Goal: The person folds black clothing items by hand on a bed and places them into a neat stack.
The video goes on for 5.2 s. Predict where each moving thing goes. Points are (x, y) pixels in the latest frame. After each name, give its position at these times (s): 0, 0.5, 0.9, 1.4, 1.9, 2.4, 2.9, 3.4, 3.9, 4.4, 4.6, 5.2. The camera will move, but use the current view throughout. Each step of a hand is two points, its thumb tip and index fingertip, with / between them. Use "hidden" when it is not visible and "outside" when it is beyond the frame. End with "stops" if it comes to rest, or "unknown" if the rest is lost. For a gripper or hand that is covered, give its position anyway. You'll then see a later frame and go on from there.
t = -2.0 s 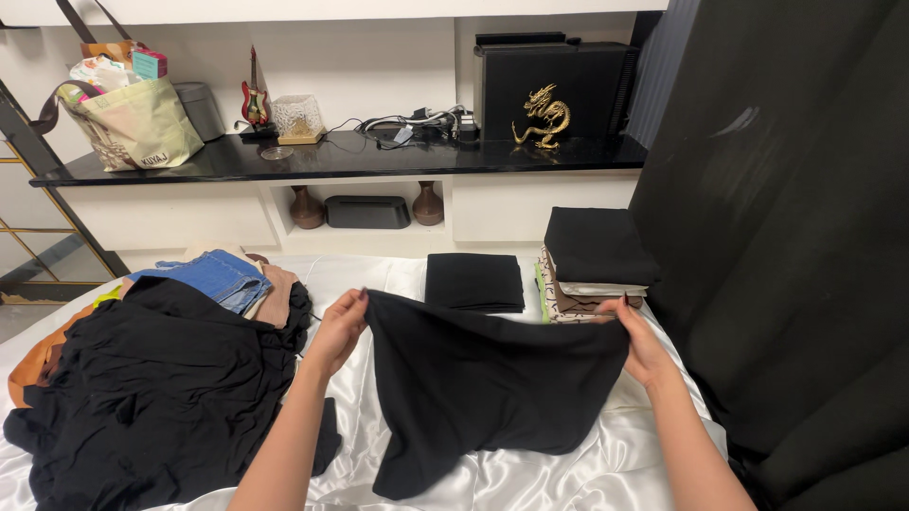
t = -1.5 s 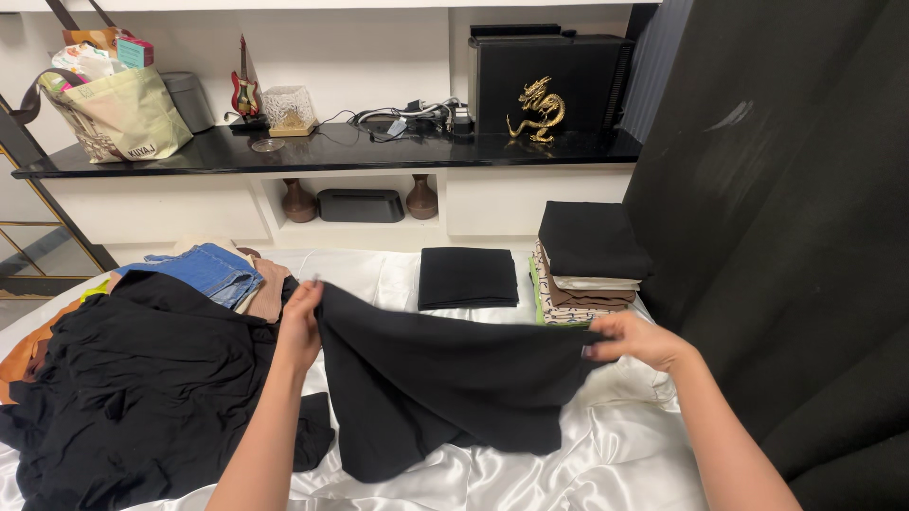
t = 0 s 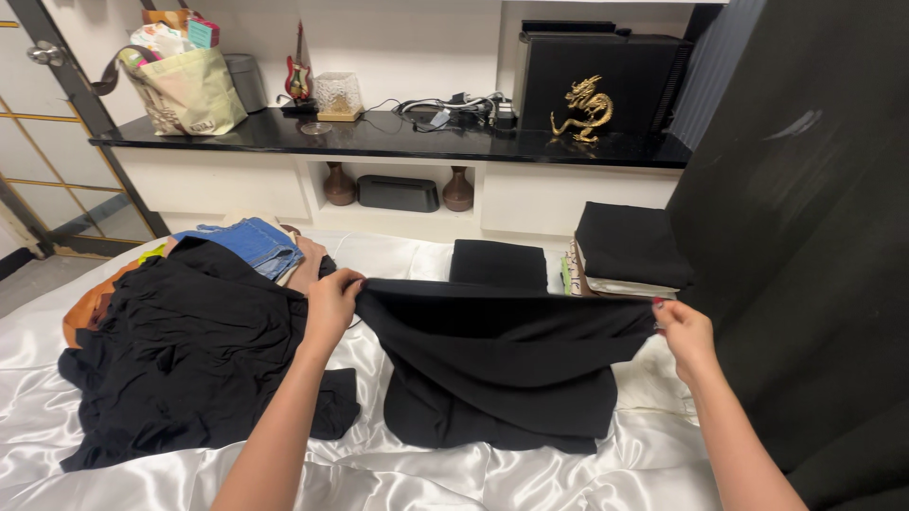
black sleeveless top: (500, 362) (488, 362) (481, 355) (480, 386) (462, 360) (487, 308) (496, 322) (497, 347) (498, 366) (499, 363) (494, 364) (503, 368)
left hand: (363, 281)/(361, 276) (347, 271)/(336, 273) (331, 265)/(326, 278) (339, 290)/(346, 304) (389, 355)/(393, 379) (347, 246)/(361, 252) (387, 269)/(391, 256) (367, 313)/(354, 297) (418, 436)/(428, 384) (411, 413)/(417, 390) (406, 416)/(412, 385) (370, 346)/(373, 339)
right hand: (654, 303)/(647, 314) (648, 344)/(652, 322) (647, 317)/(638, 318) (651, 307)/(633, 300) (551, 359)/(546, 372) (635, 233)/(618, 241) (614, 253)/(600, 245) (616, 310)/(608, 300) (590, 406)/(590, 373) (599, 390)/(599, 369) (586, 389)/(595, 370) (635, 372)/(623, 371)

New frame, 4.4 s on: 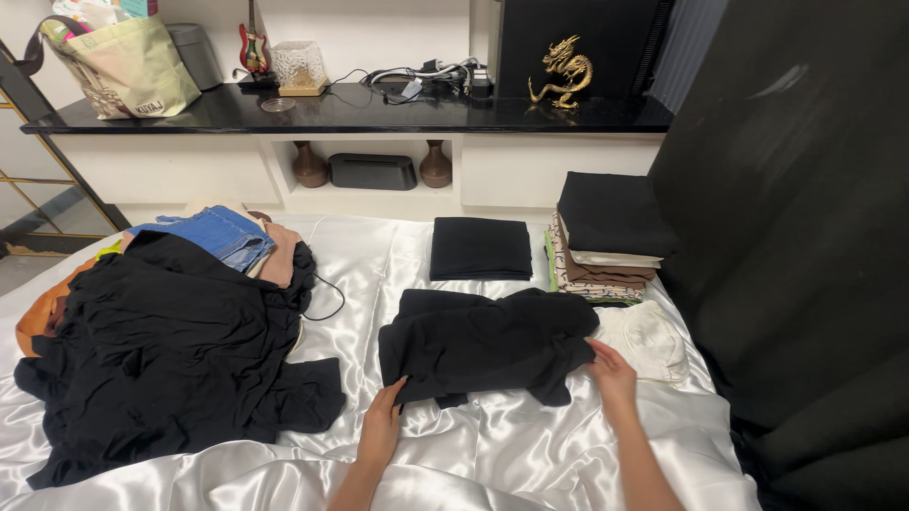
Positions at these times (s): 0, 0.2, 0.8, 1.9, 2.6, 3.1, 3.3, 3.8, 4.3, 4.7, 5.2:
black sleeveless top: (487, 345) (482, 346) (491, 351) (508, 273) (496, 275) (479, 248) (481, 204) (479, 335) (472, 334) (467, 274) (472, 277)
left hand: (399, 403)/(404, 379) (394, 405)/(398, 374) (351, 338)/(354, 330) (296, 229)/(345, 181) (302, 229)/(294, 191) (334, 184)/(330, 167) (297, 202)/(289, 182) (362, 393)/(364, 367) (350, 349)/(349, 354) (303, 200)/(306, 209) (301, 197)/(299, 189)
right hand: (589, 365)/(589, 344) (576, 365)/(585, 345) (625, 346)/(613, 345) (702, 226)/(650, 189) (686, 205)/(672, 187) (617, 175)/(609, 155) (652, 176)/(652, 154) (600, 356)/(597, 353) (583, 362)/(584, 371) (653, 209)/(651, 216) (642, 200)/(642, 186)

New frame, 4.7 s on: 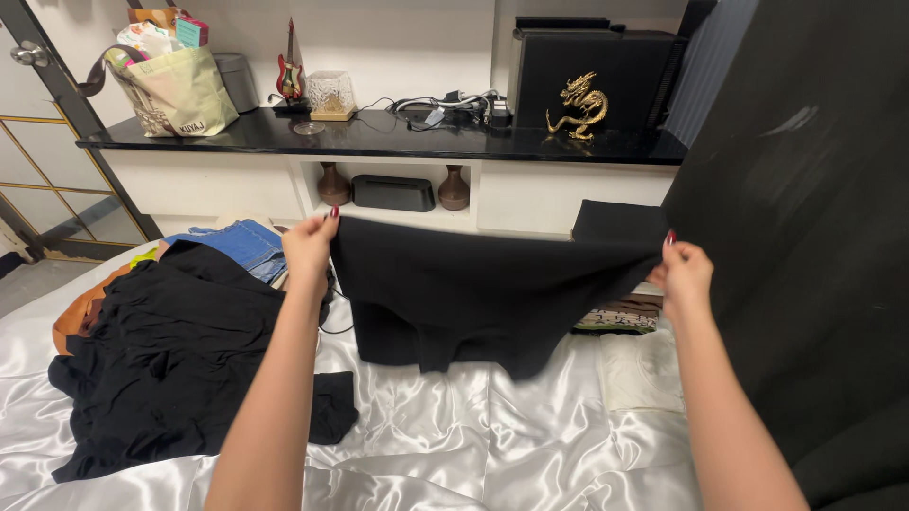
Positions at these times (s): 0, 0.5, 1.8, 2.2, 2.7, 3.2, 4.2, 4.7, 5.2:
black sleeveless top: (483, 295) (487, 298) (500, 341) (495, 364) (494, 366) (488, 370) (491, 351) (456, 342) (458, 342)
left hand: (333, 219)/(335, 227) (332, 215)/(331, 208) (463, 259)/(456, 256) (485, 263)/(476, 254) (491, 288)/(480, 267) (477, 294)/(475, 288) (453, 289)/(428, 284) (459, 272)/(433, 264) (436, 274)/(406, 263)
right hand: (666, 241)/(664, 247) (654, 232)/(655, 219) (541, 254)/(548, 251) (505, 271)/(503, 261) (509, 281)/(514, 262) (501, 287)/(494, 273) (591, 296)/(588, 289) (540, 339)/(533, 304) (548, 314)/(548, 311)

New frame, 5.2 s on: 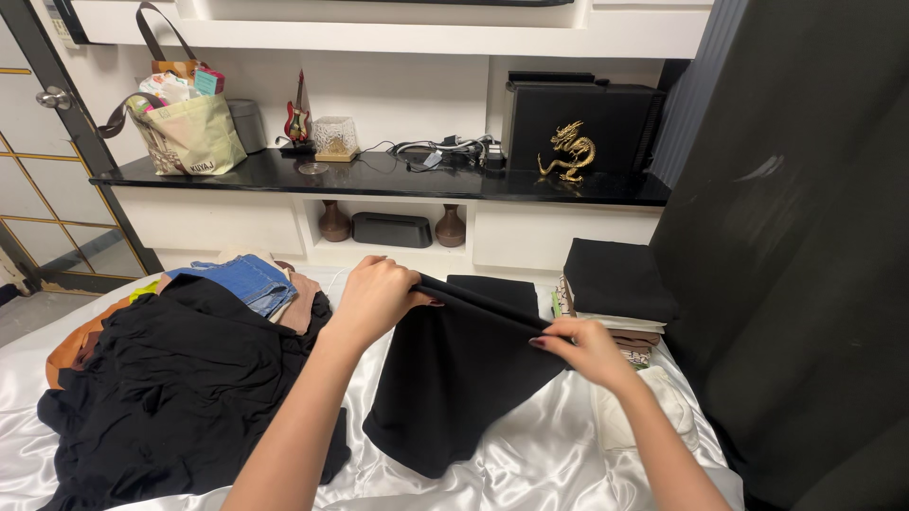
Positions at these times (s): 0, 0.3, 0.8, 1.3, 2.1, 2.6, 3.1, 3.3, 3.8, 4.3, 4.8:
black sleeveless top: (454, 369) (497, 378) (502, 288) (483, 400) (479, 404) (481, 405) (480, 396) (483, 392) (485, 400) stops
left hand: (434, 302)/(406, 292) (431, 312)/(415, 305) (428, 291)/(421, 289) (424, 467)/(427, 454) (451, 404)/(424, 373) (436, 377)/(426, 364) (441, 335)/(424, 316) (437, 318)/(421, 301) (480, 353)/(481, 331) (425, 385)/(443, 359) (417, 425)/(446, 406)
right hand: (542, 342)/(542, 340) (569, 304)/(562, 302) (579, 266)/(577, 256) (543, 462)/(542, 453) (504, 360)/(503, 343) (515, 363)/(525, 347) (515, 365)/(526, 348) (517, 365)/(529, 347) (502, 344)/(506, 321) (527, 369)/(535, 342) (554, 416)/(514, 387)

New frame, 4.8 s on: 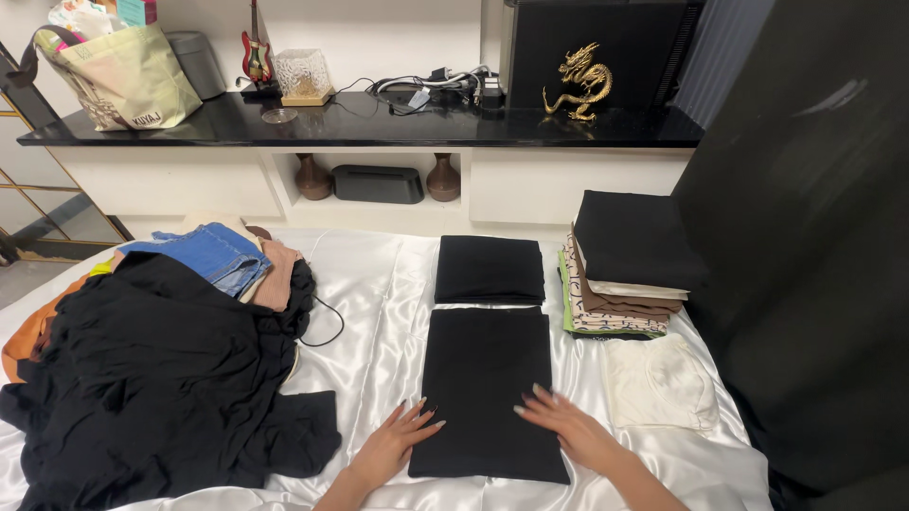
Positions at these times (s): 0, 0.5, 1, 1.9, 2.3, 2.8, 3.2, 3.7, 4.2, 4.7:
black sleeveless top: (487, 393) (487, 378) (488, 386) (487, 397) (487, 397) (486, 405) (485, 389) (497, 298) (483, 285) (493, 287)
left hand: (407, 444)/(441, 422) (432, 372)/(434, 389) (429, 396)/(423, 401) (476, 388)/(467, 361) (475, 387)/(460, 357) (437, 402)/(419, 405) (451, 364)/(429, 362) (425, 374)/(411, 366) (435, 369)/(411, 350) (446, 389)/(418, 363)
right hand: (568, 432)/(521, 400) (551, 382)/(543, 387) (545, 393)/(556, 398) (498, 382)/(502, 357) (489, 382)/(494, 355) (533, 406)/(548, 391) (512, 406)/(488, 414) (510, 297)/(503, 290) (487, 295)/(494, 297) (494, 328)/(491, 325)

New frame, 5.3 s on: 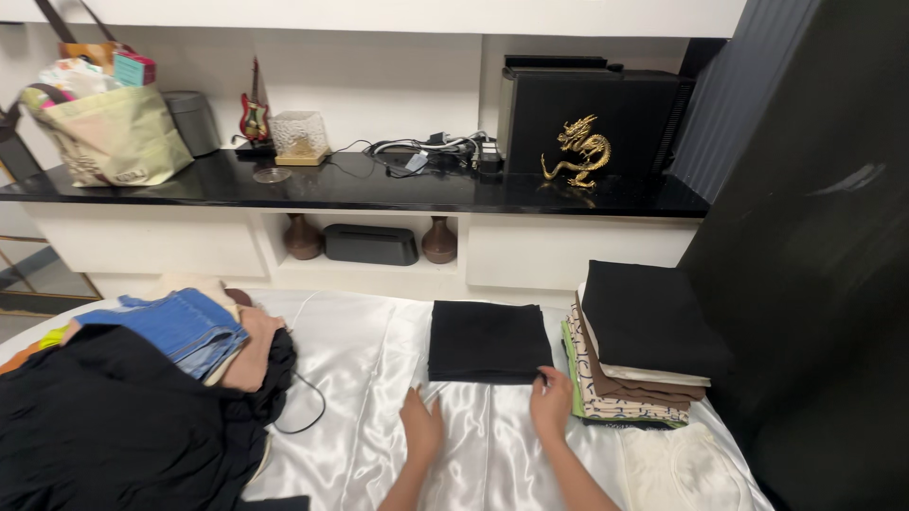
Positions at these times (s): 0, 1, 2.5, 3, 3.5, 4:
black garment: (131, 402) (131, 402) (131, 402) (141, 427) (148, 429) (156, 392)
left hand: (437, 398)/(418, 384) (481, 330)/(471, 306) (280, 501)/(261, 481) (125, 488)/(131, 490) (147, 488)/(161, 504) (159, 375)/(179, 385)
right hand: (534, 379)/(536, 367) (494, 322)/(502, 299) outside outside outside/(379, 491) outside/(402, 496)

